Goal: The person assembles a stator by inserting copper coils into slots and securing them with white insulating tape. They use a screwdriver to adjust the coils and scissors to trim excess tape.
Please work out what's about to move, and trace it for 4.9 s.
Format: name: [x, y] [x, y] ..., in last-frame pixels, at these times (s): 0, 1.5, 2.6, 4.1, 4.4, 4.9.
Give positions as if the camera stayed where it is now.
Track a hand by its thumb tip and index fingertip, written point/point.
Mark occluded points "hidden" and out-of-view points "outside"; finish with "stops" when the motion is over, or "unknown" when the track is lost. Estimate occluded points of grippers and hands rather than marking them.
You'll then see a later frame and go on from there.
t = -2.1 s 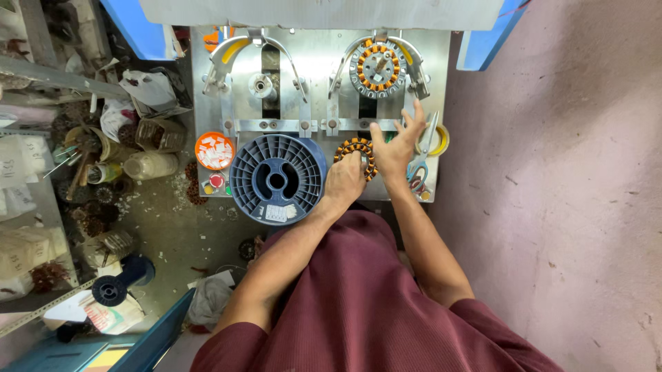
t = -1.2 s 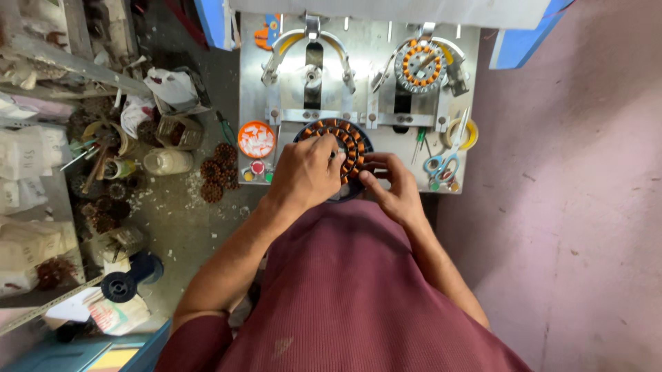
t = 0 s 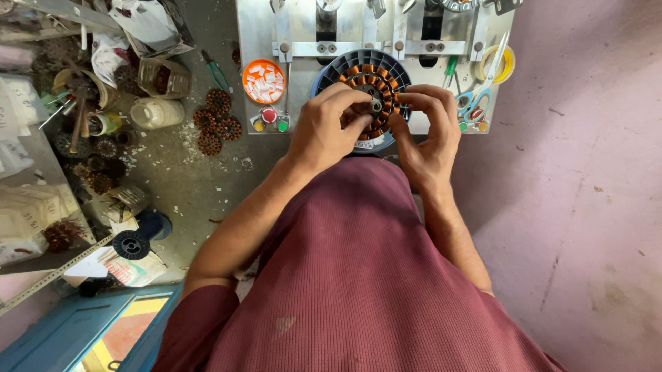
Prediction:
copper-wound stator with dark core and shaft: [368, 101] [363, 110] [400, 111] [398, 96] [397, 99] [407, 74]
left hand: [370, 117]/[370, 97] [389, 112]/[364, 78] [204, 93]/[203, 94] [329, 93]/[323, 97] [274, 86]/[270, 92] [248, 63]/[253, 62]
right hand: [393, 116]/[402, 98] [383, 224]/[374, 202] [374, 161]/[412, 67] [433, 84]/[421, 93] [430, 78]/[419, 81] [386, 108]/[390, 96]

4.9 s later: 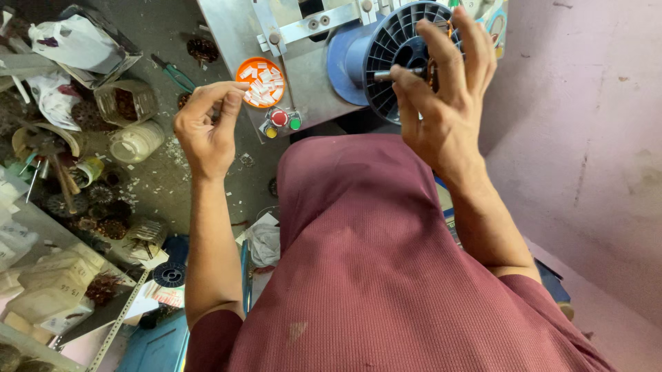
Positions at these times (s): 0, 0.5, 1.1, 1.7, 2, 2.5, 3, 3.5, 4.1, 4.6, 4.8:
copper-wound stator with dark core and shaft: [439, 64] [439, 64] [411, 75] [420, 68] [406, 87] [413, 89] [415, 70] [414, 70] [412, 73] stops
left hand: [236, 92]/[239, 87] [369, 60]/[397, 40] [386, 107]/[392, 71] [416, 98]/[403, 53] [451, 60]/[445, 49] outside [420, 71]/[415, 68] [413, 71]/[409, 70] [413, 77]/[408, 73] stops
right hand: [404, 89]/[405, 75] [407, 112]/[411, 115] [452, 54]/[460, 56] [456, 42]/[466, 44] [546, 31]/[557, 30] [469, 59]/[475, 47] [477, 48]/[489, 40] [486, 25]/[504, 10] [436, 49]/[440, 43] [428, 89]/[430, 77] [429, 72]/[432, 60]

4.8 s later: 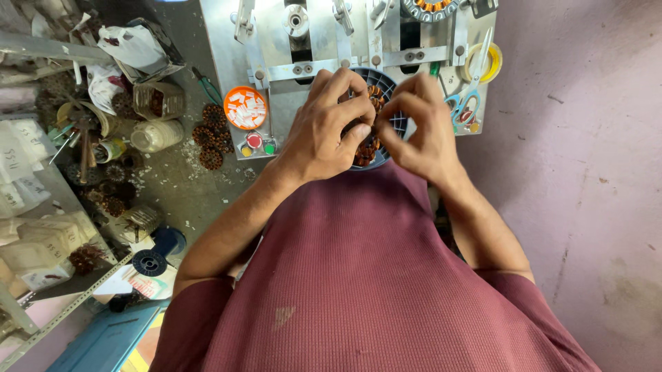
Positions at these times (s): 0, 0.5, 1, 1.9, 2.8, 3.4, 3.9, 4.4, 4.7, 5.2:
left hand: [365, 126]/[365, 119] [362, 128]/[368, 117] [366, 129]/[367, 121] [365, 129]/[365, 120] [368, 126]/[366, 122] [369, 125]/[368, 120] [370, 125]/[368, 117] [373, 106]/[373, 97] [366, 125]/[369, 120] [371, 116]/[373, 110]
right hand: [384, 125]/[387, 116] [387, 129]/[389, 119] [382, 143]/[381, 135] [382, 140]/[385, 119] [389, 125]/[394, 118] [388, 126]/[394, 120] [390, 135]/[395, 125] [409, 125]/[415, 120] [410, 123]/[415, 118] [377, 145]/[380, 141]

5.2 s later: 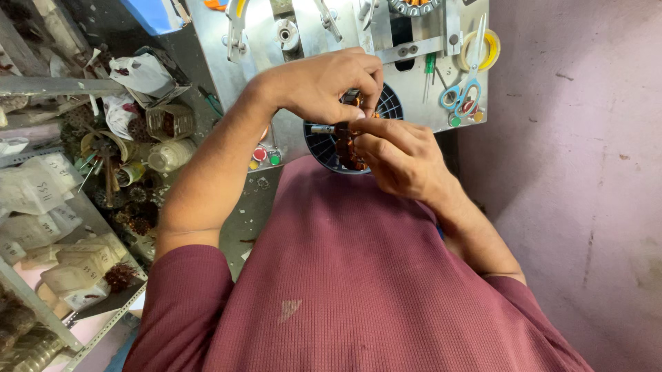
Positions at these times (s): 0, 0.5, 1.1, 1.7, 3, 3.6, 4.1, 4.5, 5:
copper-wound stator with dark core and shaft: [354, 132] [360, 134] [354, 133] [360, 128] [359, 125] [363, 121] [369, 118] [368, 115] [371, 111]
copper-wound stator with silver rim: [416, 4] [416, 4] [416, 4] [416, 4] outside outside stops
left hand: [358, 119]/[359, 113] [355, 129]/[352, 113] [343, 111]/[338, 107] [332, 121]/[323, 121] [335, 141]/[329, 136] [305, 147]/[305, 148] [285, 170]/[283, 171] [262, 184]/[261, 183] [295, 148]/[292, 148]
right hand: [363, 147]/[364, 143] [369, 127]/[366, 118] [358, 132]/[363, 122] [367, 127]/[373, 121] [385, 3]/outside [415, 69]/[470, 30] [354, 157]/[396, 97] [351, 144]/[398, 93] [337, 167]/[331, 164]

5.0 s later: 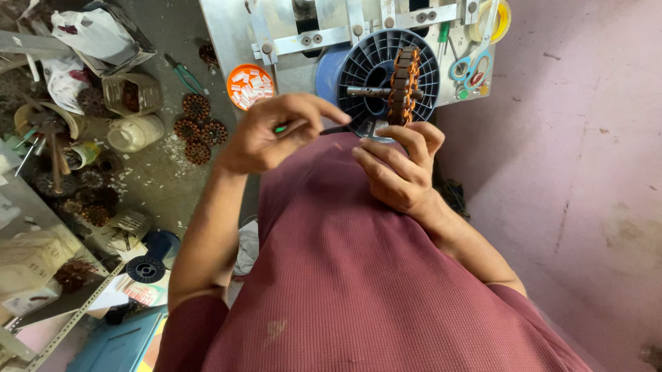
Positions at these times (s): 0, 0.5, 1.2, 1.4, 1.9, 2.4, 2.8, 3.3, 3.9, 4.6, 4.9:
copper-wound stator with dark core and shaft: [403, 91] [392, 97] [390, 97] [397, 96] [421, 80] [418, 86] [393, 102] [382, 101] [377, 99] [374, 107] [376, 107]
left hand: [319, 131]/[318, 132] [362, 114]/[363, 108] [355, 113]/[353, 111] [364, 103]/[356, 104] [407, 82]/[405, 81] [388, 92]/[385, 89] [372, 111]/[385, 101] [374, 117]/[373, 113] [368, 113]/[371, 102] [372, 118]/[371, 109] [371, 120]/[370, 111]
right hand: [361, 153]/[358, 149] [425, 112]/[438, 107] [426, 98]/[436, 93] [434, 108]/[432, 110] [445, 76]/[452, 60] [450, 71]/[469, 57] [445, 75]/[463, 65] [440, 71]/[459, 68] [384, 121]/[384, 103] [393, 109]/[399, 100] [391, 115]/[396, 108]

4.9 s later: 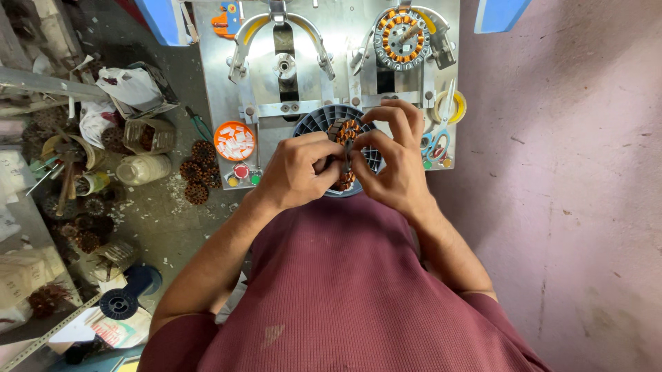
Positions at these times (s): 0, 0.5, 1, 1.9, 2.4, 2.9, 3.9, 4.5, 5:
left hand: [341, 163]/[340, 156] [342, 163]/[345, 153] [340, 163]/[343, 156] [341, 165]/[344, 155] [342, 165]/[343, 156] [340, 164]/[345, 156] [343, 161]/[345, 156] [353, 144]/[351, 138] [345, 162]/[348, 147]
right hand: [357, 160]/[359, 155] [354, 171]/[355, 165] [359, 167]/[361, 161] [356, 172]/[358, 164] [359, 160]/[362, 156] [366, 167]/[370, 161] [356, 176]/[358, 169] [364, 177]/[369, 169] [356, 157]/[355, 151]

